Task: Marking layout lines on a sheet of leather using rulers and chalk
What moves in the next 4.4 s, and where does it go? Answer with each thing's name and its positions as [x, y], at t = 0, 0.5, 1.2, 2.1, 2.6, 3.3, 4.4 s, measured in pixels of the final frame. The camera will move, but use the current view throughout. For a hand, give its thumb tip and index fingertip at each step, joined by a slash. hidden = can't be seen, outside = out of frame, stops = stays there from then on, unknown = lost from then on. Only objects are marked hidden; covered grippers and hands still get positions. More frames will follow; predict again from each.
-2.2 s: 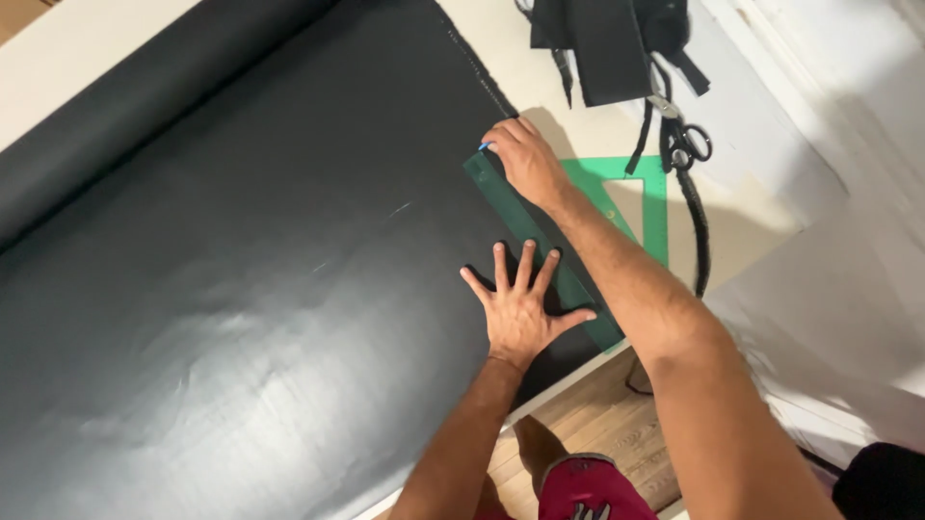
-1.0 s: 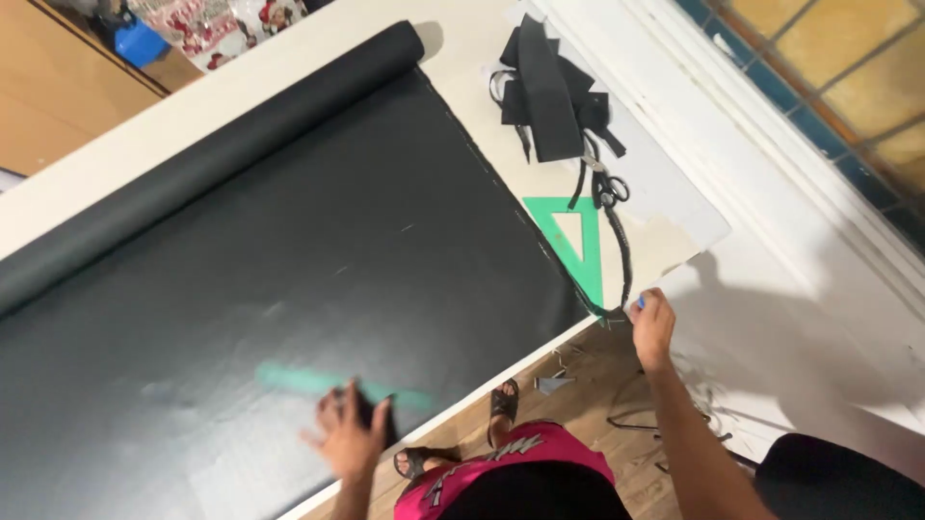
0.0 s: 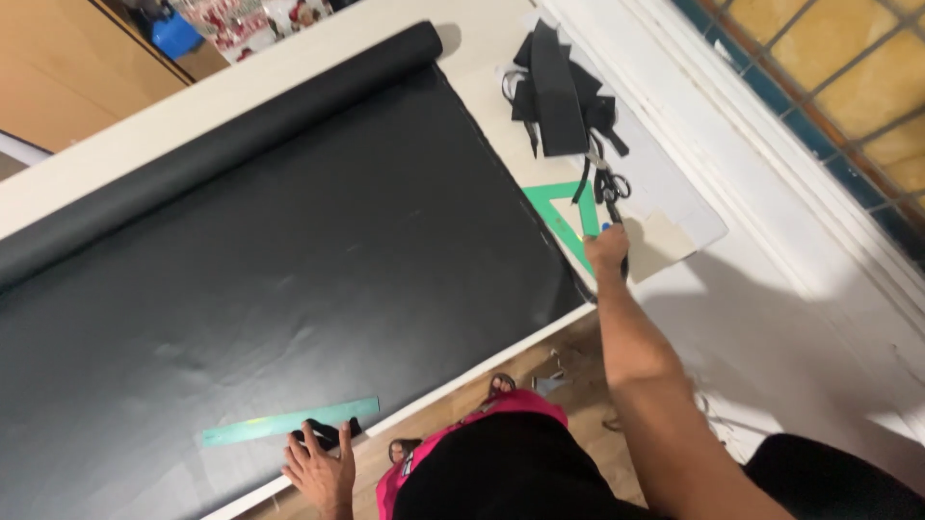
green triangular set square: [569, 217] [625, 262] [674, 197] [12, 486] outside outside outside
blue tailor's chalk: [606, 227] [667, 311] [754, 246] [77, 432] [54, 450] [41, 449] [55, 448]
left hand: [347, 427]/[302, 423] [345, 423]/[299, 418] [315, 443]/[268, 439] [43, 514]/[7, 507] [8, 503]/outside outside outside
right hand: [586, 235]/[612, 229] [640, 293]/[662, 318] [701, 235]/[754, 244] [88, 461]/[61, 437] [44, 461]/[49, 449] [29, 452]/[42, 448] [47, 450]/[59, 447]

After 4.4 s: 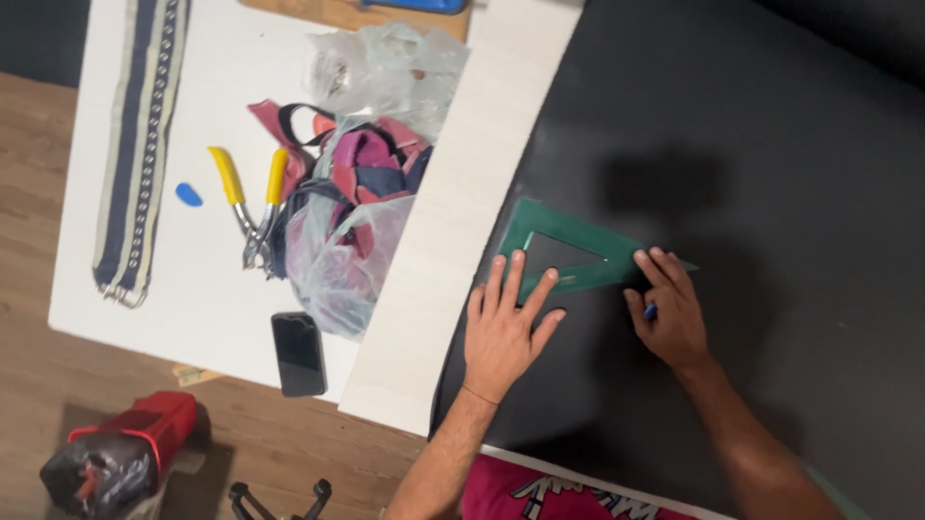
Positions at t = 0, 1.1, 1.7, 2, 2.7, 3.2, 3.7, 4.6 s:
green triangular set square: [569, 253] [577, 252] [570, 259] [573, 255] [594, 264] [730, 325] stops
blue tailor's chalk: [650, 311] [650, 217] [526, 194] [539, 197] [884, 339] [902, 416] [891, 391] [871, 238]
left hand: [564, 314]/[558, 272] [572, 309]/[569, 272] [568, 312]/[564, 276] [581, 310]/[564, 275] [593, 319]/[577, 282] [717, 383]/[711, 340] stops
right hand: [624, 291]/[646, 307] [652, 222]/[654, 206] [533, 199]/[528, 194] [550, 205]/[549, 201] [892, 354]/[890, 337] [909, 430]/[905, 418] [899, 402]/[893, 390] [876, 244]/[875, 233]

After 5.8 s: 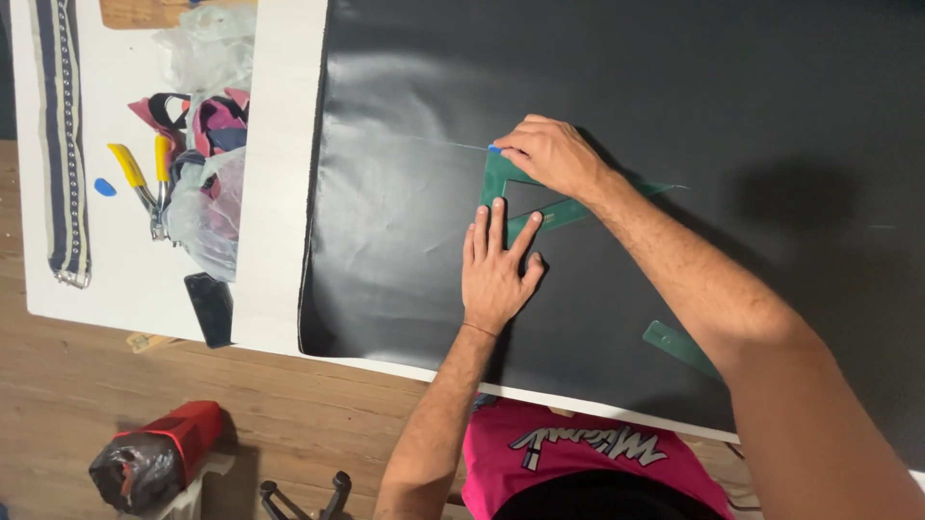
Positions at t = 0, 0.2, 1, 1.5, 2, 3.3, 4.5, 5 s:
green triangular set square: [543, 198] [543, 197] [573, 209] [709, 232] [709, 226] [696, 225] [819, 256] [854, 264]
blue tailor's chalk: [494, 149] [495, 148] [868, 325] [903, 330] [861, 231] [716, 194] outside outside
left hand: [536, 252]/[539, 214] [536, 254]/[540, 214] [560, 271]/[562, 233] [708, 298]/[694, 251] [711, 297]/[697, 245] [708, 301]/[690, 246] [817, 349]/[806, 286] [849, 348]/[839, 293]
right hand: [504, 153]/[502, 149] [505, 154]/[507, 152] [878, 343]/[878, 330] [912, 347]/[910, 333] [871, 242]/[869, 233] [724, 196]/[719, 194] outside outside

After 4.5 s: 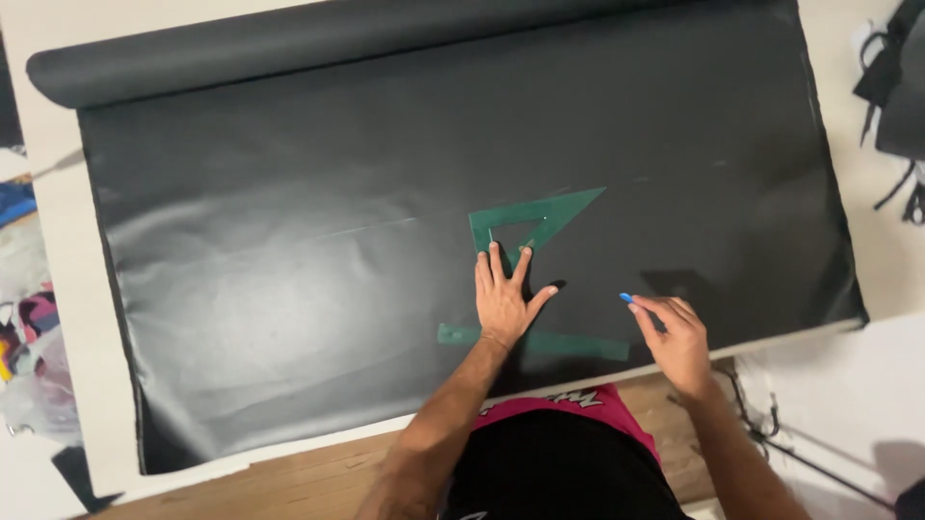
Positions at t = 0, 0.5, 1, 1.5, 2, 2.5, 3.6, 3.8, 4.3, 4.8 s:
green triangular set square: [523, 225] [554, 220] [556, 220] [554, 221] [553, 221] [549, 222] [548, 218] [551, 216] [650, 210] [670, 194]
blue tailor's chalk: [626, 298] [691, 244] [656, 186] [627, 183] [628, 177] [524, 195] [585, 185] [669, 157] [773, 198] [778, 179]
left hand: [557, 292]/[527, 249] [586, 281]/[558, 244] [586, 281]/[561, 244] [586, 280]/[560, 243] [587, 278]/[559, 240] [586, 276]/[554, 240] [587, 275]/[553, 239] [588, 274]/[554, 238] [678, 277]/[652, 233] [701, 263]/[677, 218]
right hand: [634, 307]/[632, 302] [699, 252]/[699, 246] [663, 190]/[661, 185] [633, 185]/[631, 183] [636, 181]/[636, 176] [530, 195]/[526, 191] [594, 186]/[594, 185] [677, 157]/[674, 154] [780, 207]/[779, 196] [784, 187]/[785, 178]

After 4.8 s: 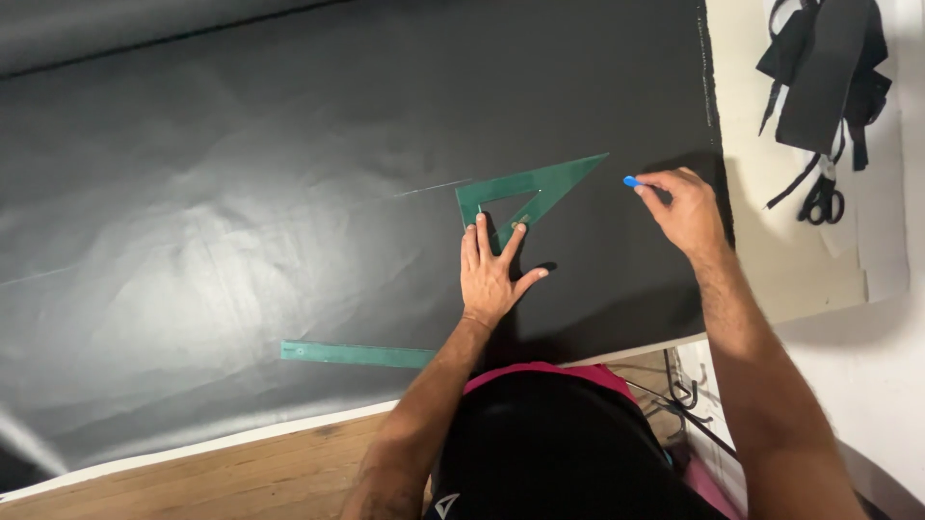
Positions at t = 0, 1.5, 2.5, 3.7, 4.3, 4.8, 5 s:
green triangular set square: [516, 196] [522, 197] [526, 194] [649, 171] stops
blue tailor's chalk: [630, 181] [468, 181] [824, 172] [743, 130] [617, 151] [640, 149] [694, 160]
left hand: [548, 274]/[522, 225] [548, 274]/[524, 224] [550, 272]/[526, 223] [682, 243]/[665, 198] stops
right hand: [636, 190]/[636, 180] [476, 184]/[476, 181] [827, 190]/[818, 219] [738, 136]/[738, 133] [619, 153]/[619, 151] [640, 153]/[640, 155] [739, 133]/[733, 132]

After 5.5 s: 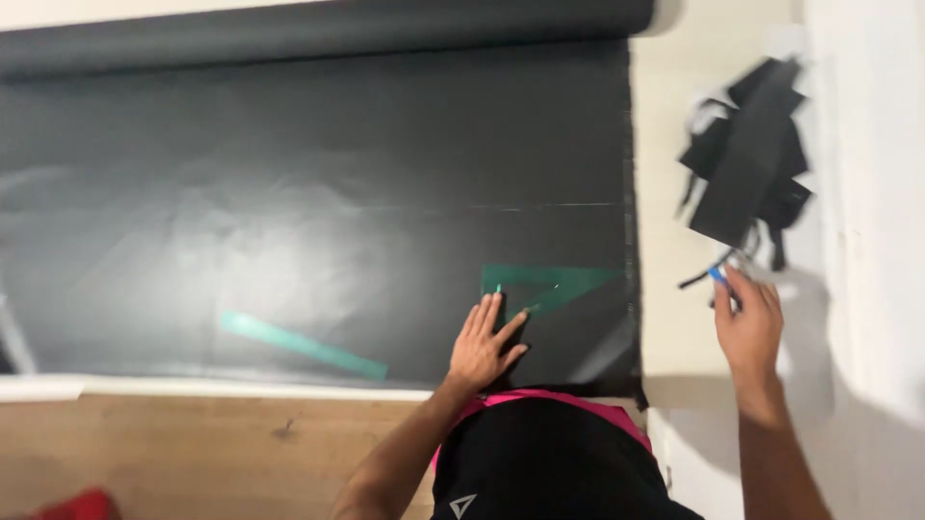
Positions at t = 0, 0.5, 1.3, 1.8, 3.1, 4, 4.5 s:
green straight ruler: [305, 345] [305, 345] [305, 345] [305, 345] [287, 343] [308, 383] [487, 324]
green triangular set square: [532, 292] [343, 289] [332, 303] stops
blue tailor's chalk: [717, 274] [646, 294] [598, 295] [598, 295] [580, 328] [582, 370] [583, 401]
left hand: [526, 347]/[524, 313] [367, 357]/[342, 325] [232, 376]/[198, 357] [277, 399]/[239, 385] [298, 362]/[274, 345] [317, 405]/[328, 394] [493, 364]/[501, 360]
right hand: [721, 283]/[727, 268] [657, 296]/[656, 289] [561, 417]/[587, 394] [574, 362]/[593, 348] [584, 324]/[586, 319] [446, 383]/[447, 406] [559, 379]/[572, 380]

